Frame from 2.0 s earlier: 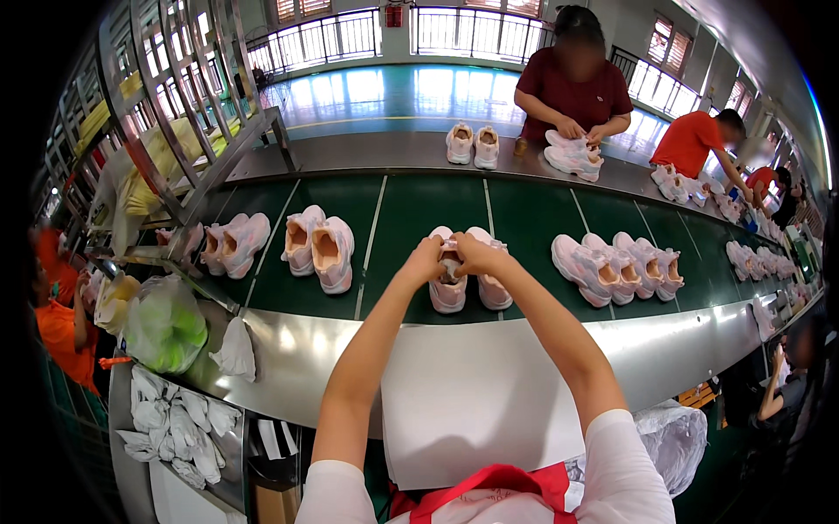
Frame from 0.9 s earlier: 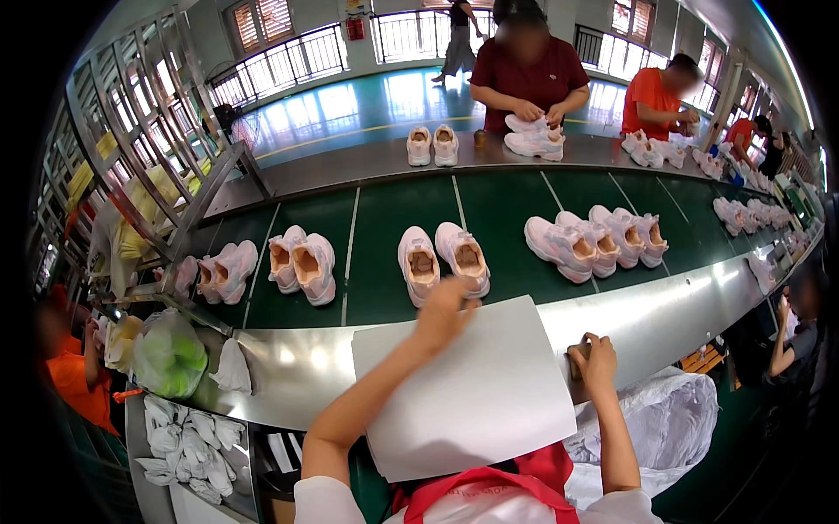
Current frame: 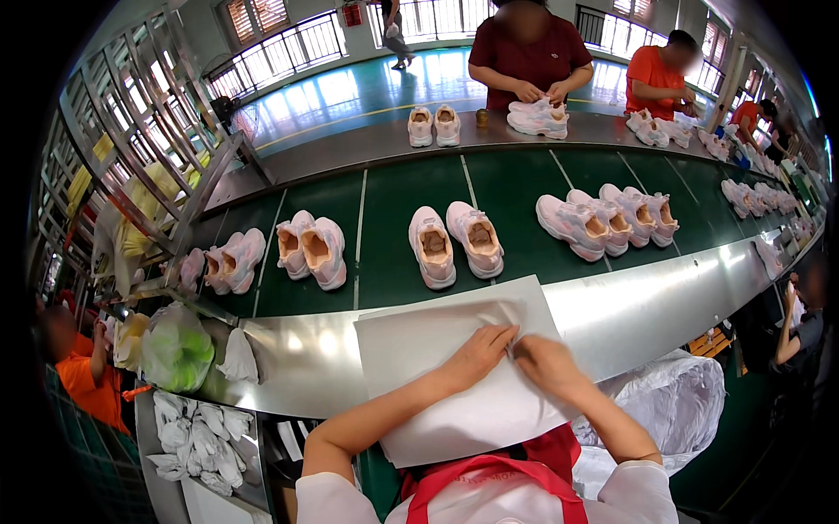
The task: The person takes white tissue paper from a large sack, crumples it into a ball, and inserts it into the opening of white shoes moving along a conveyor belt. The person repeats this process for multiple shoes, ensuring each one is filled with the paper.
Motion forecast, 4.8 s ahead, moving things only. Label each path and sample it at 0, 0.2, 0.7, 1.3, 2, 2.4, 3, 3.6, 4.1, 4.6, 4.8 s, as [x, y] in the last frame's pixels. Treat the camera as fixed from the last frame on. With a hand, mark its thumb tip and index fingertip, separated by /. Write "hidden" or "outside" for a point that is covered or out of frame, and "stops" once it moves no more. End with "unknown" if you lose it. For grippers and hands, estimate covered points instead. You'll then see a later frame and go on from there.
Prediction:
small brown block: [518, 351] [529, 346] [501, 343] stops
white paper sheet: [465, 373] [465, 383] [462, 396] [436, 395] [424, 399] [429, 401] [455, 420] [465, 427] [401, 406] [450, 342] [451, 335]
pale lilac tissue paper: hidden hidden hidden hidden [635, 418] [634, 420] [680, 403] [422, 321] [392, 324] hidden hidden
left hand: [504, 354]/[515, 336] [499, 352]/[508, 343] [485, 351]/[478, 350] [462, 349]/[449, 352] [455, 350]/[442, 352] [458, 353]/[446, 356] [471, 371]/[463, 369] [470, 384]/[438, 368] [406, 342]/[382, 292] [454, 388]/[416, 310] [414, 377]/[397, 346]
right hand: [520, 362]/[524, 351] [528, 355]/[532, 344] [555, 327]/[565, 309] [648, 414]/[655, 412] [646, 416]/[656, 412] [641, 427]/[646, 423] [696, 394]/[696, 397] [453, 366]/[449, 367] [407, 389]/[430, 300] [426, 336]/[448, 291] [453, 309]/[477, 274]

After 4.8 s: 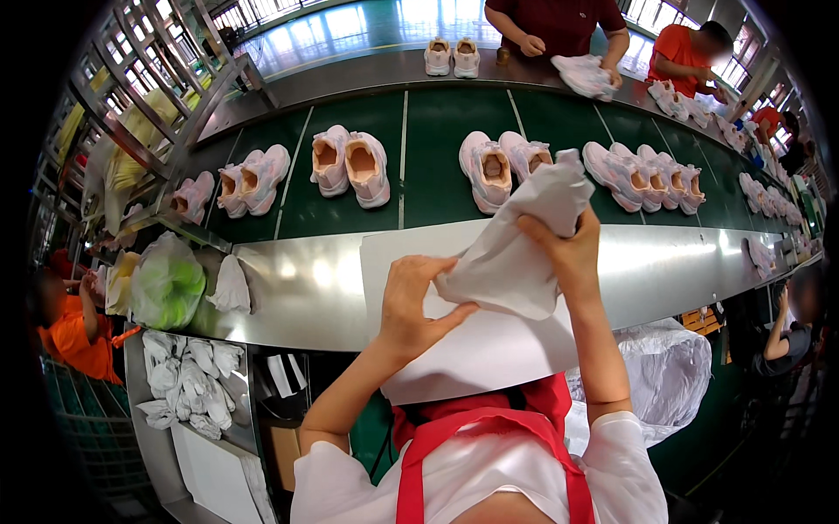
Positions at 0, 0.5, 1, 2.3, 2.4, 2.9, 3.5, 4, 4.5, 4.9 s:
white paper sheet: [518, 249] [523, 240] [445, 323] [413, 232] [420, 225] [457, 192] [415, 179] [424, 180] hidden hidden
white and pink sneaker: [367, 169] [367, 169] [367, 169] [367, 169] [367, 169] [419, 181] [420, 188] [425, 185] [422, 182] [430, 179]
left hand: [463, 298]/[454, 260] [404, 275]/[457, 271] [494, 281]/[504, 248] [403, 184]/[407, 207] [404, 175]/[412, 190] [408, 162]/[395, 152] [416, 155]/[410, 162] [417, 173]/[413, 158] [414, 160]/[408, 139] [486, 293]/[488, 287]
right hand: [520, 221]/[541, 190] [535, 248]/[556, 224] [443, 371]/[422, 358] [422, 264]/[429, 218] [430, 254]/[438, 213] [462, 212]/[478, 190] [416, 197]/[432, 178] [426, 184]/[429, 155] [491, 221]/[501, 197] [512, 270]/[521, 260]

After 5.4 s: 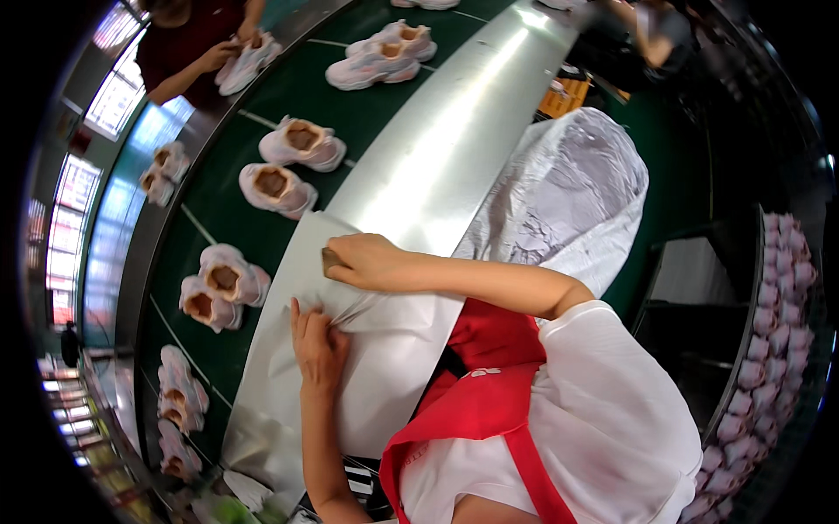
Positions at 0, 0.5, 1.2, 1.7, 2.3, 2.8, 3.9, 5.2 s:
small brown block: [333, 262] [395, 225] stops
white paper sheet: [354, 347] [359, 349] [352, 374] [353, 378] [359, 364] [348, 382] [349, 385] [353, 397]
pale lilac tissue paper: hidden hidden [553, 203] [557, 211] [563, 205] [548, 231] [549, 238] [522, 217]
left hand: [327, 326]/[329, 317] [331, 327]/[329, 326] [313, 338]/[313, 340] [317, 342]/[317, 345] [324, 340]/[324, 339] [313, 350]/[312, 352] [308, 357]/[310, 358] [334, 375]/[334, 385]
right hand: [332, 272]/[341, 260] [423, 189]/[425, 168] [569, 197]/[575, 188] [572, 201]/[575, 200] [601, 195]/[601, 203] [561, 233]/[577, 220] [571, 235]/[580, 233] [549, 187]/[554, 170]

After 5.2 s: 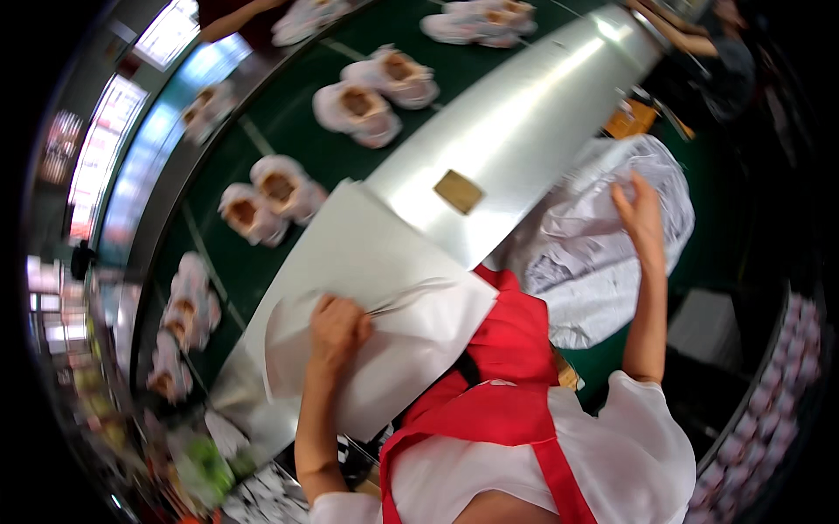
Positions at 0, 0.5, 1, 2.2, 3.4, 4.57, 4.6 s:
white paper sheet: [374, 341] [337, 397] [282, 416] [314, 364] [237, 311] [266, 227] [267, 225]
pale lilac tissue paper: [583, 210] [322, 322] [217, 333] hidden hidden hidden hidden
white and pink sneaker: [252, 214] [252, 214] [252, 214] [252, 214] [252, 214] [270, 218] [269, 221]
left hand: [361, 311]/[359, 322] [296, 354]/[287, 358] [235, 423]/[208, 343] [288, 294]/[318, 278] [197, 286]/[220, 293] [249, 208]/[253, 209] [250, 210]/[253, 212]
right hand: [615, 187]/[622, 174] [313, 351]/[294, 326] [310, 433]/[236, 337] [332, 404]/[300, 409] [268, 336]/[249, 292] [273, 231]/[277, 215] [273, 233]/[278, 218]

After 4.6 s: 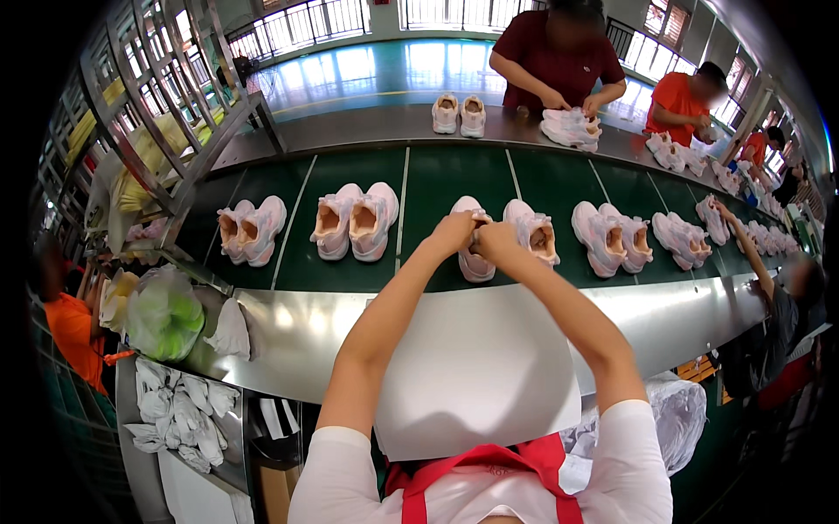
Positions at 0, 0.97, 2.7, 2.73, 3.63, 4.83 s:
small brown block: hidden [589, 340] [492, 344] stops
white paper sheet: [476, 373] [476, 373] [454, 396] [455, 396] [442, 400] [436, 401]
left hand: [478, 224]/[472, 225] [474, 232]/[472, 216] [461, 346]/[459, 346] [462, 345]/[459, 346] [453, 344]/[447, 342] [448, 347]/[439, 345]
right hand: [475, 255]/[486, 248] [584, 343]/[603, 325] [602, 443]/[602, 458] [598, 444]/[599, 455] [625, 430]/[640, 425] [610, 439]/[625, 436]

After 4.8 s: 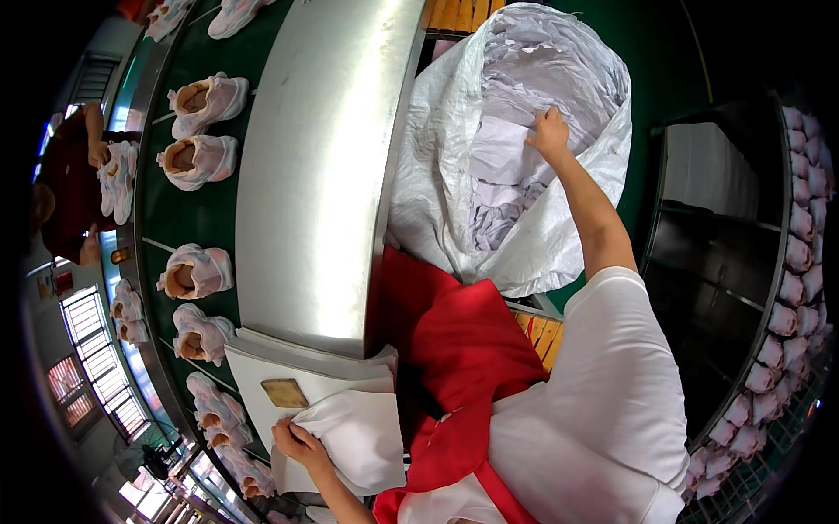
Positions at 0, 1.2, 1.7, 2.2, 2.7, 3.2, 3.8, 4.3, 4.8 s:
white paper sheet: [343, 441] [375, 448] [312, 475] [338, 484] [272, 460] [341, 464] [284, 448] [282, 450] [248, 400]
pale lilac tissue paper: [509, 148] [300, 390] [230, 480] [250, 498] [279, 521] [380, 522] hidden hidden hidden
left hand: [291, 423]/[293, 422] [316, 480]/[319, 488] [260, 519]/[262, 523] outside/[234, 520] [293, 509]/[261, 479] [279, 490]/[275, 472] [259, 495]/[254, 485] [245, 491]/[257, 489] [212, 434]/[211, 426]
right hand: [530, 140]/[538, 118] [284, 407]/[268, 375] outside/[171, 507] [319, 523]/[270, 502] outside outside [311, 496]/[254, 488] [308, 495]/[260, 480] [270, 449]/[238, 440]

